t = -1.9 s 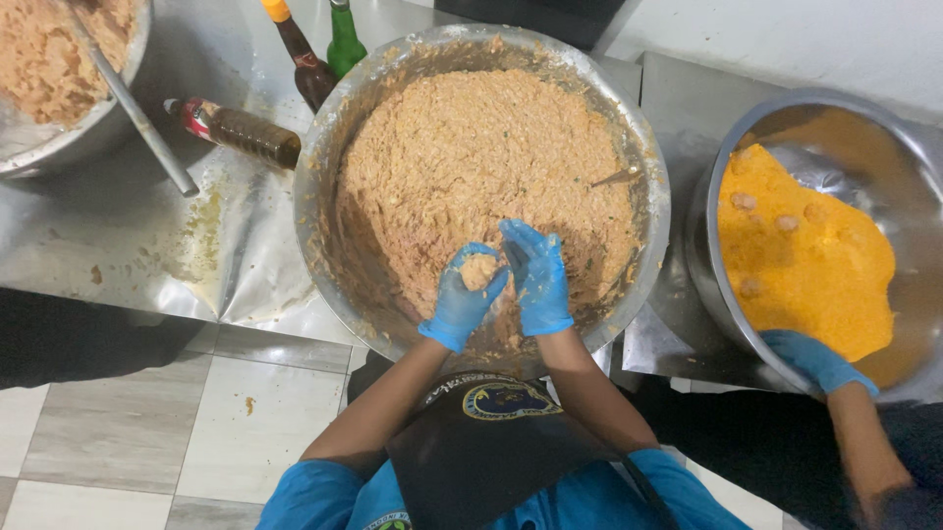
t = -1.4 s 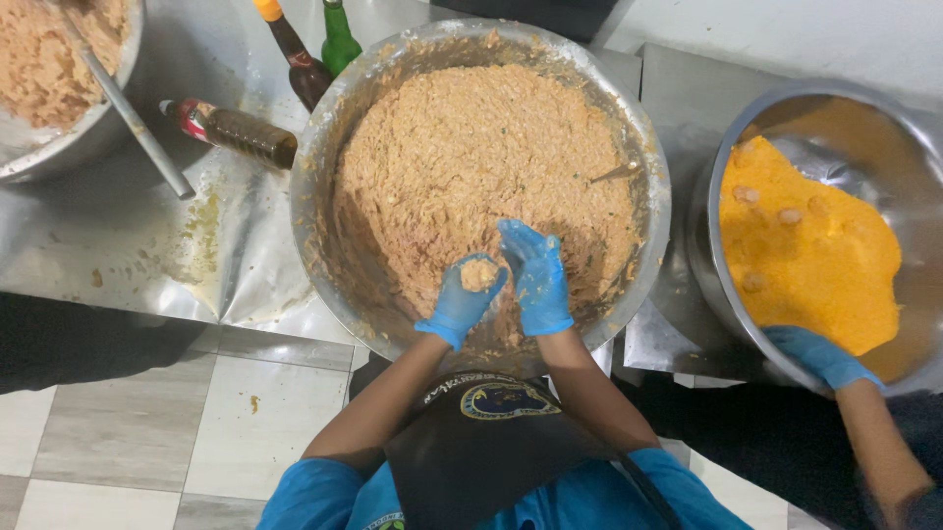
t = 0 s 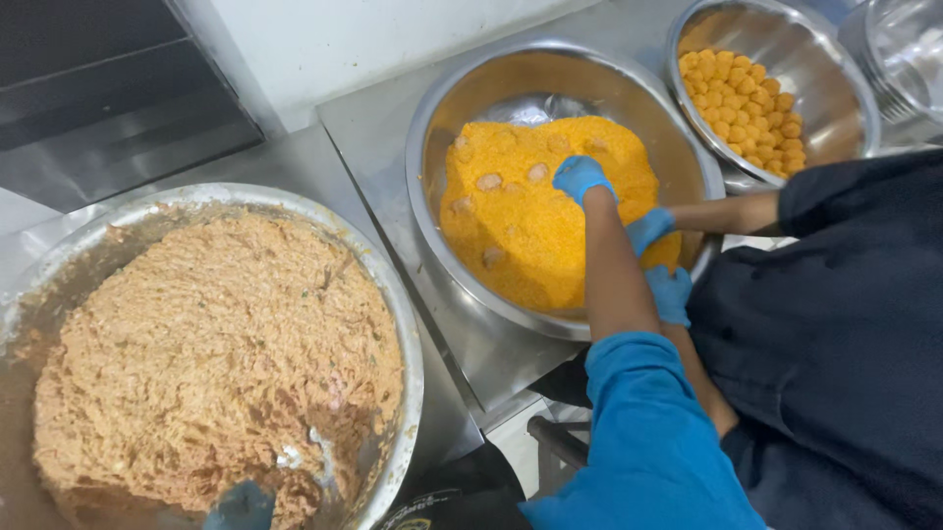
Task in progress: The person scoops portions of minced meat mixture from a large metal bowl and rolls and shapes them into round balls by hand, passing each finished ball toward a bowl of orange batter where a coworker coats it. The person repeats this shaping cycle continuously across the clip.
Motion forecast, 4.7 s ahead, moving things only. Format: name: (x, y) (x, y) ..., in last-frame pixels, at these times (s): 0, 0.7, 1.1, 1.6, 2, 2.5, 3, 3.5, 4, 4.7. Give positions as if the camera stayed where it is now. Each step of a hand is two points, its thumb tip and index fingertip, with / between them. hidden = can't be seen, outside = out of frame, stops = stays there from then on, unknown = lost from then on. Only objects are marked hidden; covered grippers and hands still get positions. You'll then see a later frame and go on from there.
left hand: (275, 474)/(258, 484) (280, 466)/(268, 464) (241, 473)/(219, 462) outside outside outside outside outside outside outside
right hand: (552, 176)/(555, 182) (544, 191)/(549, 168) (452, 292)/(440, 263) (290, 454)/(289, 434) (236, 486)/(218, 466) outside/(305, 521) (321, 518)/(338, 497) (296, 526)/(321, 500) (287, 525)/(312, 500) outside/(303, 521)

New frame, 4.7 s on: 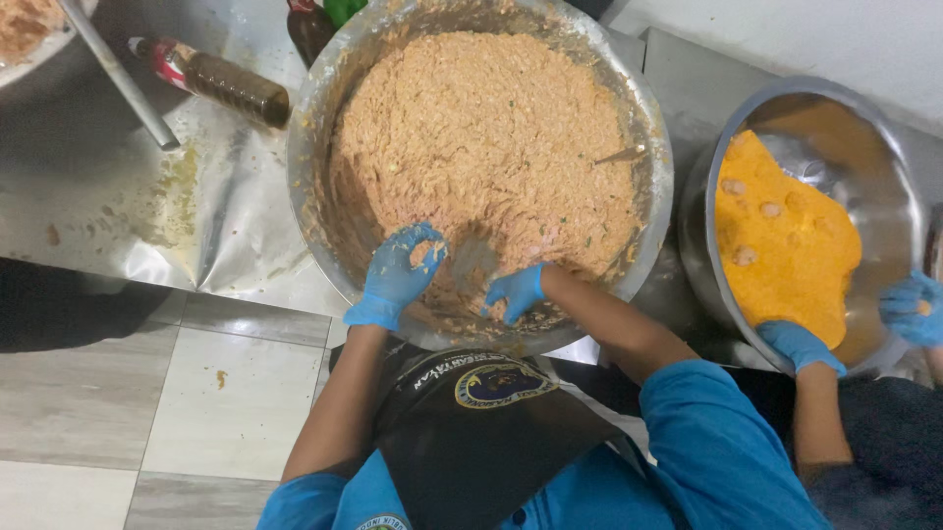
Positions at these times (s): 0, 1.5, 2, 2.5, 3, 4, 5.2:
minced meat ball: (498, 309) (511, 245) (470, 232) (495, 235) (503, 228) (521, 234) (522, 230)
left hand: (441, 246)/(436, 236) (502, 218)/(519, 211) (447, 197)/(478, 198) (459, 200)/(495, 198) (459, 202)/(494, 192) (508, 220)/(517, 186) (500, 219)/(513, 187)
right hand: (503, 332)/(474, 308) (538, 212)/(497, 204) (540, 226)/(531, 204) (533, 219)/(514, 204) (532, 214)/(510, 200) (546, 215)/(512, 200) (545, 215)/(512, 197)

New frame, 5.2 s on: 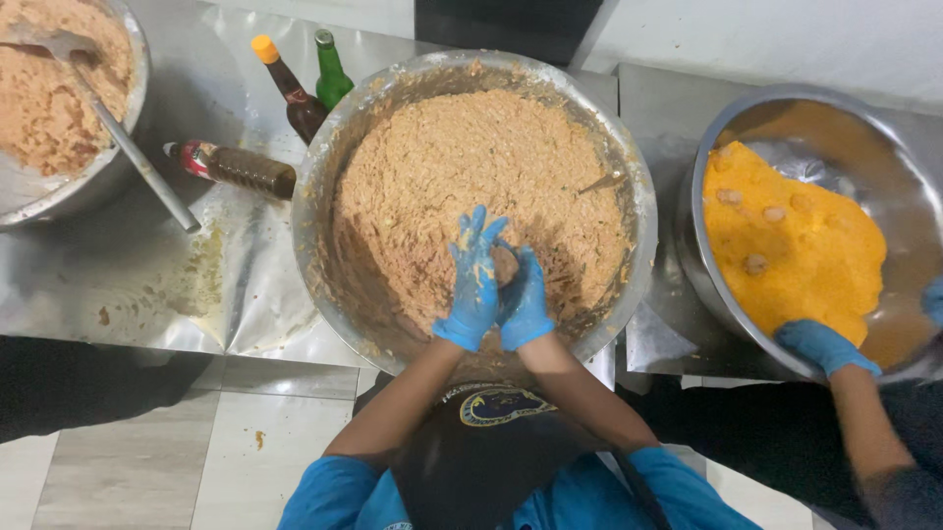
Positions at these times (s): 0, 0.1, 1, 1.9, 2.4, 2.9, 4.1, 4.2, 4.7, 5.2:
minced meat ball: (502, 265) (495, 264) (478, 272) (470, 272) (512, 272) (471, 273) (484, 284) (484, 286) (493, 289) (512, 324)
left hand: (475, 257)/(487, 226) (463, 252)/(474, 226) (437, 245)/(487, 240) (440, 248)/(478, 238) (490, 267)/(512, 234) (446, 256)/(471, 249) (497, 280)/(499, 266) (500, 281)/(502, 266) (519, 293)/(520, 280) (524, 303)/(531, 297)
right hand: (524, 248)/(492, 235) (524, 246)/(496, 238) (530, 252)/(505, 238) (497, 272)/(493, 242) (532, 255)/(498, 241) (539, 260)/(515, 238) (560, 257)/(523, 231) (564, 257)/(525, 232) (575, 250)/(530, 230) (517, 250)/(463, 274)

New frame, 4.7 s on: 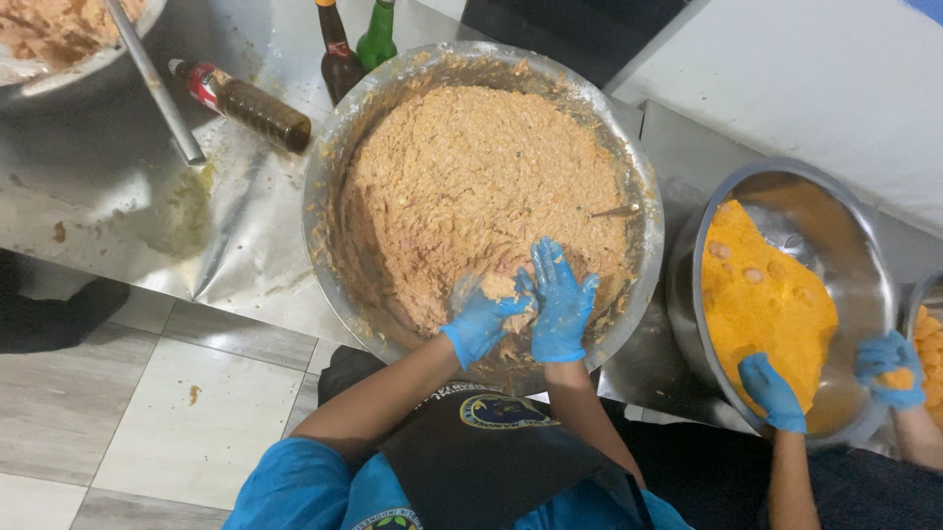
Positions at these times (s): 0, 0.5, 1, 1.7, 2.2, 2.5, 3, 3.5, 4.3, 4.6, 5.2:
minced meat ball: (502, 293) (512, 332) (467, 300) (508, 309) (520, 306) (521, 298) (491, 302) (494, 312) (493, 314) (488, 315) (487, 354)
minced meat ball: hidden (493, 290) (552, 283) (654, 313) (713, 331) (713, 331) hidden hidden hidden hidden hidden
left hand: (527, 303)/(531, 290) (529, 314)/(536, 309) (428, 267)/(476, 265) (504, 286)/(514, 281) (533, 307)/(531, 292) (544, 316)/(534, 302) (520, 318)/(514, 303) (523, 327)/(507, 300) (528, 333)/(513, 324) (516, 327)/(508, 319) (523, 331)/(522, 334)
right hand: (597, 273)/(552, 243) (534, 260)/(476, 272) (570, 271)/(553, 261) (724, 318)/(721, 323) (752, 303)/(758, 293) (744, 300)/(742, 285) (698, 275)/(693, 255) (667, 279)/(657, 257) (598, 292)/(585, 270) (592, 292)/(580, 269) (528, 278)/(483, 296)

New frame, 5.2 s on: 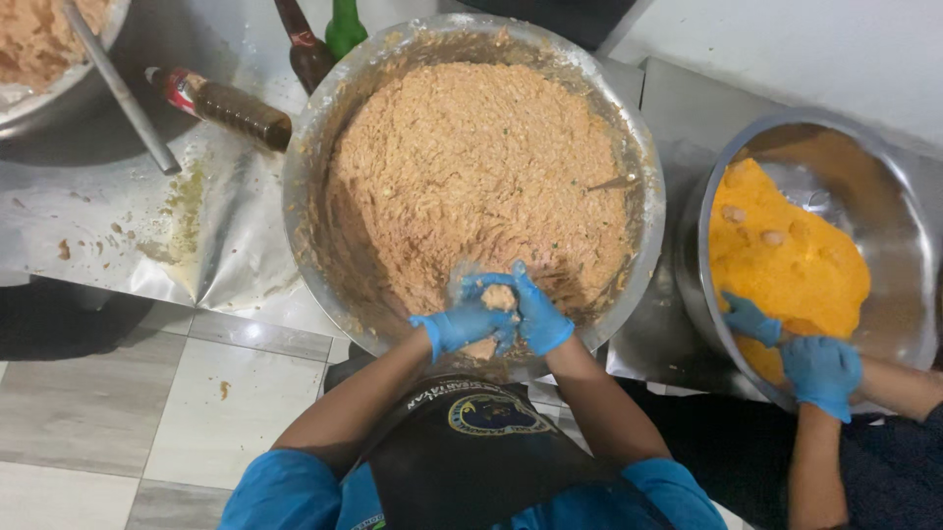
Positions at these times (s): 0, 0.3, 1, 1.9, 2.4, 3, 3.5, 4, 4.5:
minced meat ball: (482, 342) (480, 352) (447, 295) (479, 288) (463, 294) (483, 289) (576, 284) (666, 290) (738, 295)
minced meat ball: (498, 297) (495, 304) (730, 269) (734, 308) stops
left hand: (517, 316)/(516, 320) (519, 320)/(523, 329) (480, 264)/(488, 265) (530, 299)/(519, 282) (491, 304)/(484, 285) (514, 321)/(515, 316) (503, 292)/(502, 299) (483, 286)/(480, 279) (485, 294)/(480, 269)
right hand: (516, 262)/(472, 283) (516, 265)/(483, 281) (722, 271)/(721, 251) (757, 287)/(765, 268) (643, 270)/(643, 245) (510, 246)/(462, 265) (617, 265)/(598, 262) (753, 293)/(755, 282) (789, 260)/(807, 244)

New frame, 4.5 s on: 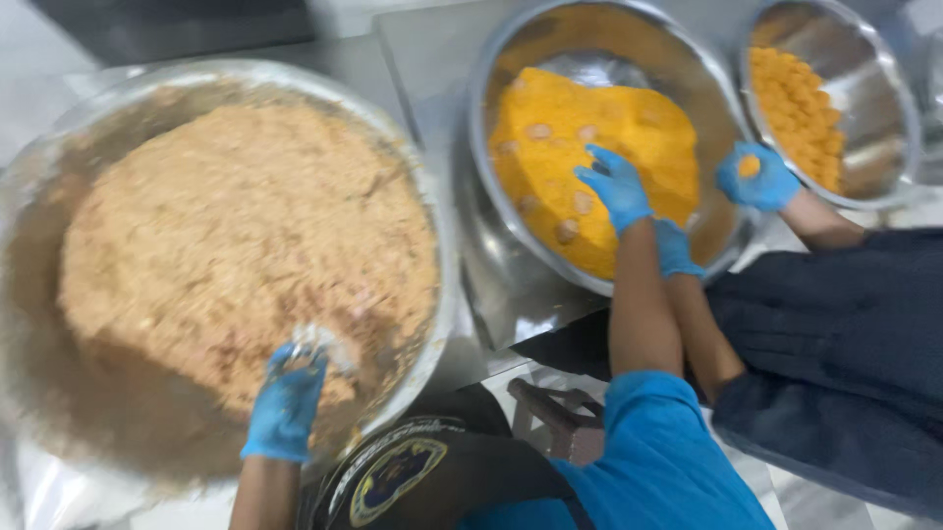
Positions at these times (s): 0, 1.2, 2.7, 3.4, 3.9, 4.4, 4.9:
minced meat ball: hidden hidden hidden (318, 406) (247, 378) (251, 366) (256, 352)
left hand: (309, 365)/(291, 343) (132, 453)/(116, 430) (144, 469)/(140, 444) (226, 415)/(232, 392) (216, 354)/(246, 340) (212, 348)/(242, 323) (216, 338)/(243, 315)
right hand: (574, 170)/(585, 143) (267, 327)/(255, 309) (312, 375)/(303, 360) (305, 425)/(294, 414) (274, 367)/(262, 350) (276, 338)/(259, 329) (276, 334)/(257, 321)

